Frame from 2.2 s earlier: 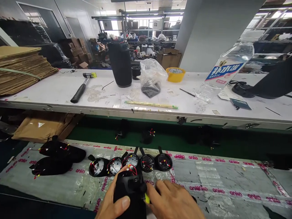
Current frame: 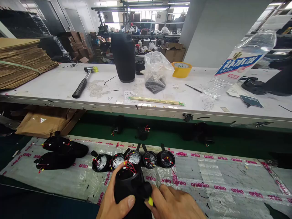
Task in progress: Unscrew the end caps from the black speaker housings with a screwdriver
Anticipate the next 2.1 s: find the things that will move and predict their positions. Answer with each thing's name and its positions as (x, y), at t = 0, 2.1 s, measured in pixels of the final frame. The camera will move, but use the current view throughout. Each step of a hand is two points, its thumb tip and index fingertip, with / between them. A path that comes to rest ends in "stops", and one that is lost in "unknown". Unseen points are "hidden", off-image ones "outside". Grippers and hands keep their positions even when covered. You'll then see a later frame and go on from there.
left hand: (133, 193)/(126, 164) (129, 193)/(120, 168)

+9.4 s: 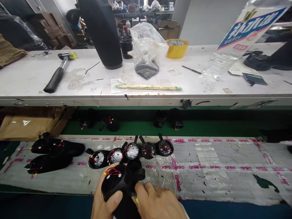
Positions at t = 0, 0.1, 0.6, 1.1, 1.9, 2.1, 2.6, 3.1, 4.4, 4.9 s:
black speaker housing: (122, 195) (124, 195) (126, 193) (128, 197) (135, 192) (135, 193) (134, 193) (134, 195) (132, 191) (131, 193)
yellow and black screwdriver: hidden (142, 200) (144, 196) (147, 193) (150, 188) (154, 188) (151, 189) (151, 189) (148, 192) (145, 191)
left hand: (121, 186)/(116, 165) (119, 186)/(118, 162) (118, 184)/(124, 159) (125, 187)/(130, 160) (138, 186)/(135, 158) (135, 185)/(135, 160) (138, 186)/(133, 159) (138, 186)/(133, 160) (137, 185)/(126, 160) (131, 180)/(124, 162)

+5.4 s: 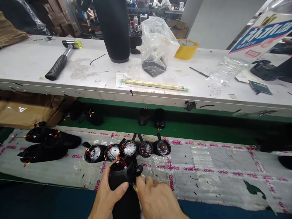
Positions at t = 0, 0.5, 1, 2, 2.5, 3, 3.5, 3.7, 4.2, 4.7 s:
black speaker housing: (125, 189) (121, 188) (119, 189) (125, 189) (126, 189) stops
yellow and black screwdriver: (137, 189) hidden hidden (136, 184) (137, 182) (138, 181) (139, 180) (140, 179) (141, 182) (141, 183)
left hand: (127, 176)/(119, 161) (124, 177)/(113, 162) (121, 177)/(109, 164) (121, 172)/(120, 159) (124, 175)/(121, 158) (127, 176)/(124, 157) (130, 176)/(124, 157) (127, 175)/(124, 156) (128, 175)/(124, 154) (129, 175)/(123, 155)
right hand: (146, 191)/(140, 186) (144, 190)/(136, 182) (144, 190)/(136, 181) (141, 183)/(136, 180) (149, 183)/(139, 181) (153, 184)/(142, 179) (153, 183)/(143, 179) (147, 181)/(143, 183) stops

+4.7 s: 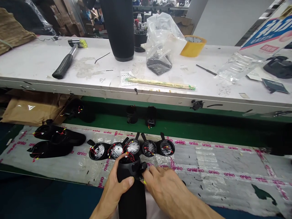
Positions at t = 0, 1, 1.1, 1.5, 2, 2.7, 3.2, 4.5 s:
right hand: (150, 181)/(146, 182) (157, 180)/(148, 178) (158, 180)/(149, 178) (159, 184)/(150, 182) (160, 182)/(150, 181) (155, 177)/(149, 178) (155, 177)/(149, 179) (150, 182)/(147, 179)

